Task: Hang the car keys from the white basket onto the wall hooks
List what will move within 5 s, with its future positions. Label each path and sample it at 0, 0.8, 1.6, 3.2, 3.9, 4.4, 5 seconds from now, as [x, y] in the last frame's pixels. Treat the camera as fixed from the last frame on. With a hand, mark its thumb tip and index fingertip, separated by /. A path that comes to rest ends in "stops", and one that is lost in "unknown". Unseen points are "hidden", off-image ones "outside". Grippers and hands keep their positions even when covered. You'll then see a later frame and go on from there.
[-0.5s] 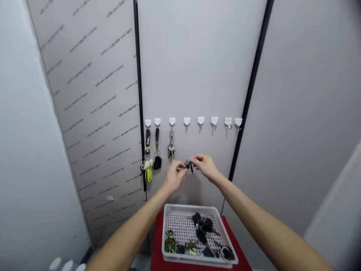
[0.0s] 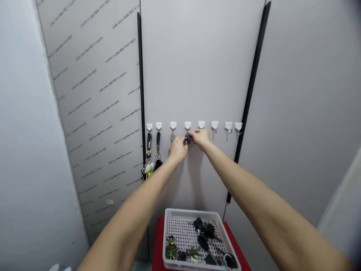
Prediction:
bunch of black-headed keys: hidden [200, 230] [199, 227] [202, 142] stops
bunch of black-headed keys: [209, 230] [209, 230] [209, 230] [209, 230] [200, 235] [212, 230] [237, 162]
left hand: [186, 146]/[188, 139] [193, 231]/[196, 227] [193, 232]/[197, 226] [199, 159]/[197, 152] [191, 237]/[195, 231] [200, 228]/[202, 218] [215, 163]/[213, 155]
right hand: [190, 134]/[189, 136] [207, 228]/[204, 226] [205, 217]/[203, 221] [207, 139]/[205, 137] [202, 236]/[200, 235] [203, 219]/[201, 220] [218, 152]/[218, 153]

